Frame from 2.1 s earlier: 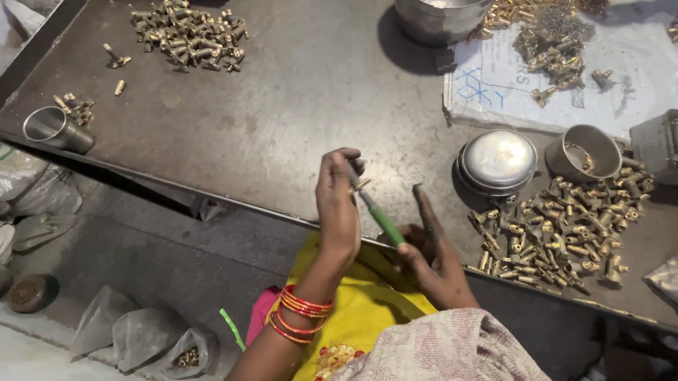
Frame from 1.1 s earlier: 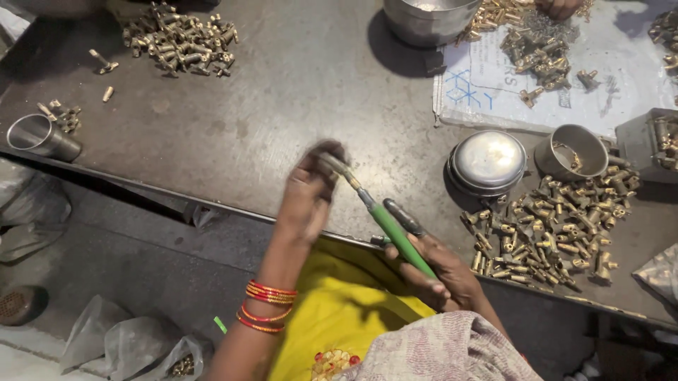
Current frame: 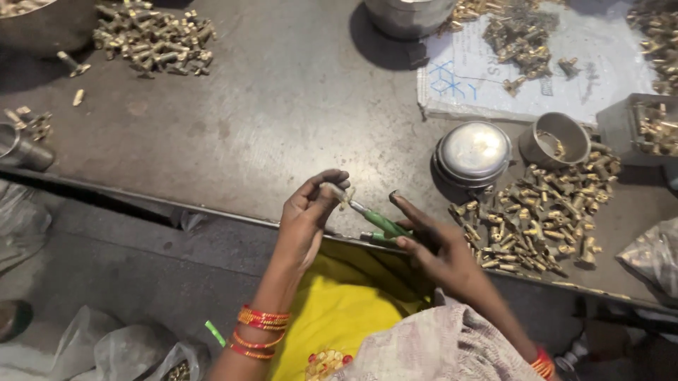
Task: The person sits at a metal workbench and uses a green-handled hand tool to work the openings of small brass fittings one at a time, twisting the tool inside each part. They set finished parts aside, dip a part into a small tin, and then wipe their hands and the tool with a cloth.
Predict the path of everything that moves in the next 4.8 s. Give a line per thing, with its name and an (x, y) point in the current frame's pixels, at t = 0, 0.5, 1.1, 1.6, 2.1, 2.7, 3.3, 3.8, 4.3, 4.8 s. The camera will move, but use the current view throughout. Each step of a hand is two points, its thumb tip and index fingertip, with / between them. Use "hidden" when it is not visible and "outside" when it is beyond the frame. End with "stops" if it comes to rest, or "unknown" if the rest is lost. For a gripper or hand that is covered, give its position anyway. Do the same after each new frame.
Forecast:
green-handled hand tool: (381, 221) (413, 203) (399, 220) stops
round steel tin of dark paste: (472, 153) (472, 153) (472, 153) (490, 139) (421, 159) (360, 133) (361, 145) (357, 147) (349, 144) (360, 154)
left hand: (329, 187)/(337, 173) (324, 180)/(327, 166) (483, 187)/(486, 119) (504, 145)/(481, 96) (395, 139)/(420, 129) (312, 125)/(343, 107) (310, 132)/(345, 116) (307, 130)/(340, 116) (297, 131)/(329, 117) (305, 140)/(346, 122)
right hand: (403, 239)/(402, 192) (428, 221)/(443, 170) (498, 247)/(532, 203) (509, 251)/(553, 210) (439, 227)/(450, 163) (420, 249)/(424, 183) (420, 250)/(412, 185) (430, 193)/(402, 150) (441, 198)/(398, 171) (446, 248)/(391, 189)

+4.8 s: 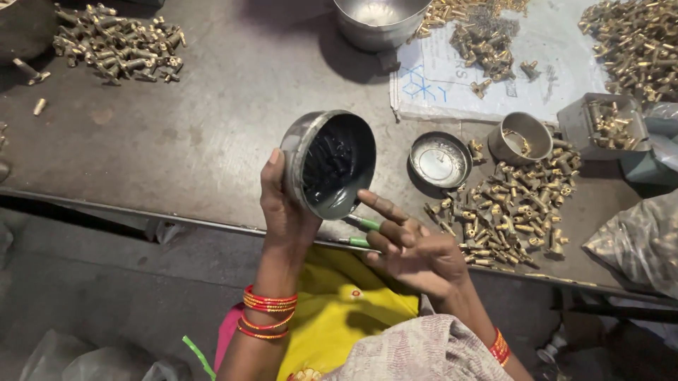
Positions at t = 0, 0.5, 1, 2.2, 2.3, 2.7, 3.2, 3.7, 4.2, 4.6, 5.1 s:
round steel tin of dark paste: (328, 164) (326, 163) (330, 161) (328, 165) (345, 175) (350, 178) (323, 162) (367, 145) (456, 148) (442, 157) (451, 149)
left hand: (273, 151)/(313, 133) (266, 151)/(313, 130) (276, 149)/(313, 132) (272, 153)/(311, 135) (294, 156)/(333, 143) (296, 158)/(344, 145) (266, 150)/(306, 134) (319, 132)/(355, 120) (454, 180)/(464, 116) (443, 187)/(448, 134) (464, 207)/(466, 160)
right hand: (413, 253)/(361, 198) (382, 250)/(377, 173) (405, 243)/(378, 183) (378, 221)/(397, 155) (380, 206)/(400, 141) (385, 175)/(399, 147) (408, 239)/(398, 160) (422, 250)/(445, 196) (507, 255)/(546, 228) (502, 253)/(536, 227) outside

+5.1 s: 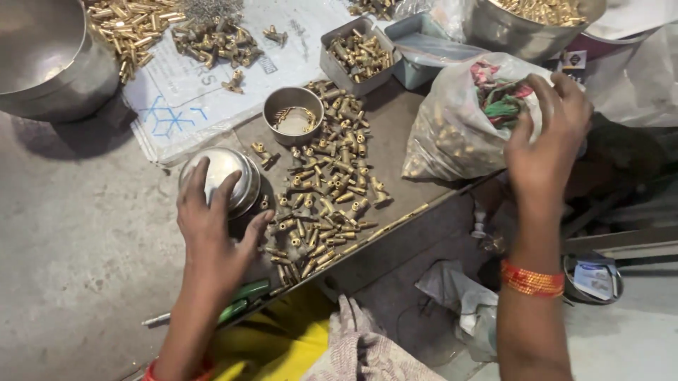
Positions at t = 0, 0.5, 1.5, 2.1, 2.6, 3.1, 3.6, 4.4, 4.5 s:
green and red rag: (502, 102) (528, 96) (279, 224) (226, 242) (208, 254) (237, 242) (201, 252) (240, 255) (236, 256)
left hand: (269, 216)/(235, 174) (261, 240)/(241, 208) (288, 216)/(295, 194) (242, 249)/(214, 208) (223, 233)/(243, 230) (223, 241)/(246, 212) (220, 235)/(228, 221) (233, 252)/(240, 208) (217, 248)/(234, 205)
right hand: (530, 120)/(538, 82) (558, 101)/(557, 81) (324, 259)/(327, 212) (244, 263)/(252, 210) (246, 295)/(214, 266) (257, 227)/(264, 187) (222, 276)/(198, 243) (247, 259)/(227, 223) (242, 263)/(233, 218)

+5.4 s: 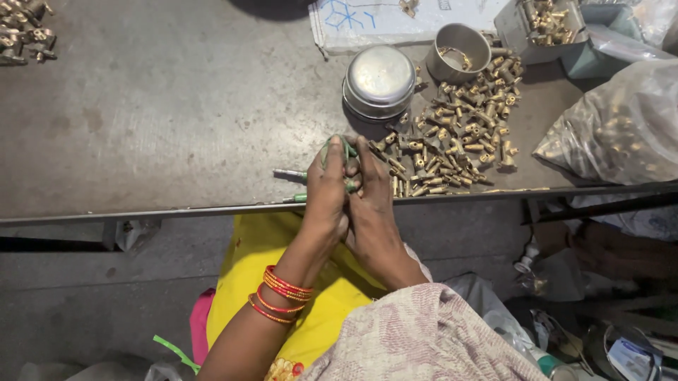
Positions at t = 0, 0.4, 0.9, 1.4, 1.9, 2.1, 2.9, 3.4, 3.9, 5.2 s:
green and red rag: (342, 164) (340, 170) (319, 161) (363, 166) (367, 177) (397, 191) (394, 194) (395, 194) (429, 198) outside
pink patterned rag: outside outside outside outside outside outside outside outside (457, 241) outside
left hand: (335, 139)/(350, 152) (328, 140)/(339, 158) (304, 127)/(314, 144) (352, 142)/(369, 140) (345, 140)/(372, 148) (377, 161)/(405, 162) (379, 160)/(397, 165) (376, 159)/(397, 164) (411, 196)/(428, 186) (391, 183)/(408, 176)
right hand: (338, 196)/(338, 158) (360, 222)/(333, 185) (380, 233)/(357, 180) (368, 230)/(373, 163) (409, 203)/(455, 146) (382, 224)/(421, 157) outside outside (415, 237)/(430, 179) outside

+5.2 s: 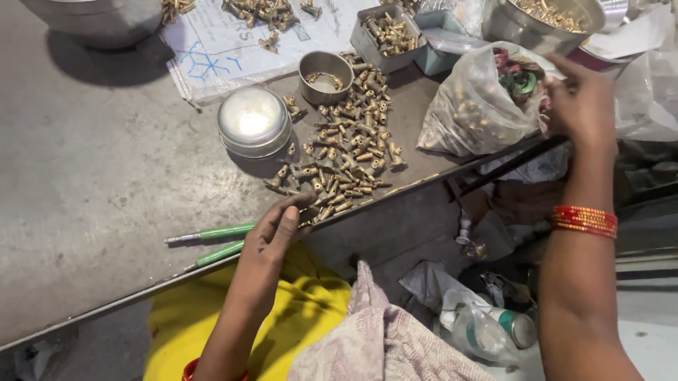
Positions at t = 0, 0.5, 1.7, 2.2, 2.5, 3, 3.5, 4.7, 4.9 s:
pink patterned rag: (551, 106) (420, 178) (256, 246) (195, 251) (109, 256) outside (49, 280) (75, 282) (55, 290)
left hand: (291, 210)/(310, 198) (318, 218)/(322, 196) (214, 246)/(210, 226) (122, 259)/(150, 248) (56, 267)/(89, 248) (13, 257)/(40, 244) (62, 253)/(59, 238) (127, 264)/(132, 257) (84, 274)/(91, 258)
right hand: (543, 87)/(547, 55) (448, 149)/(430, 122) (314, 171)/(300, 175) (271, 161)/(264, 168) (199, 173)/(203, 175) (85, 249)/(74, 226) (112, 213)/(99, 217) (76, 215)/(76, 207) (86, 224)/(80, 209)

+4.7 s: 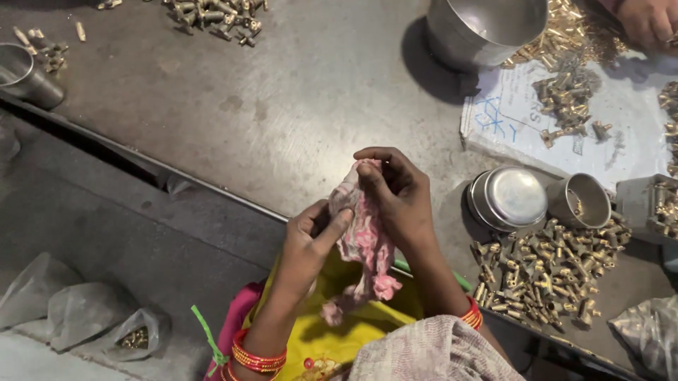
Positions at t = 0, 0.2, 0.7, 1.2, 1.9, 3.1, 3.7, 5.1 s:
pink patterned rag: (363, 233) (352, 228) (362, 233) (379, 237) (359, 245) (370, 226) (357, 238) (415, 217)
left hand: (348, 218)/(351, 215) (327, 206)/(335, 197) (343, 218)/(346, 214) (364, 241)/(351, 246) (362, 233)/(361, 211) (349, 229)/(346, 214) (342, 209)/(334, 201) (418, 255)/(407, 219)
right hand: (361, 168)/(359, 159) (359, 177)/(355, 160) (372, 168)/(368, 160) (384, 160)/(380, 156) (383, 224)/(384, 191) (397, 213)/(390, 218) (379, 237)/(364, 213) (430, 217)/(418, 197)

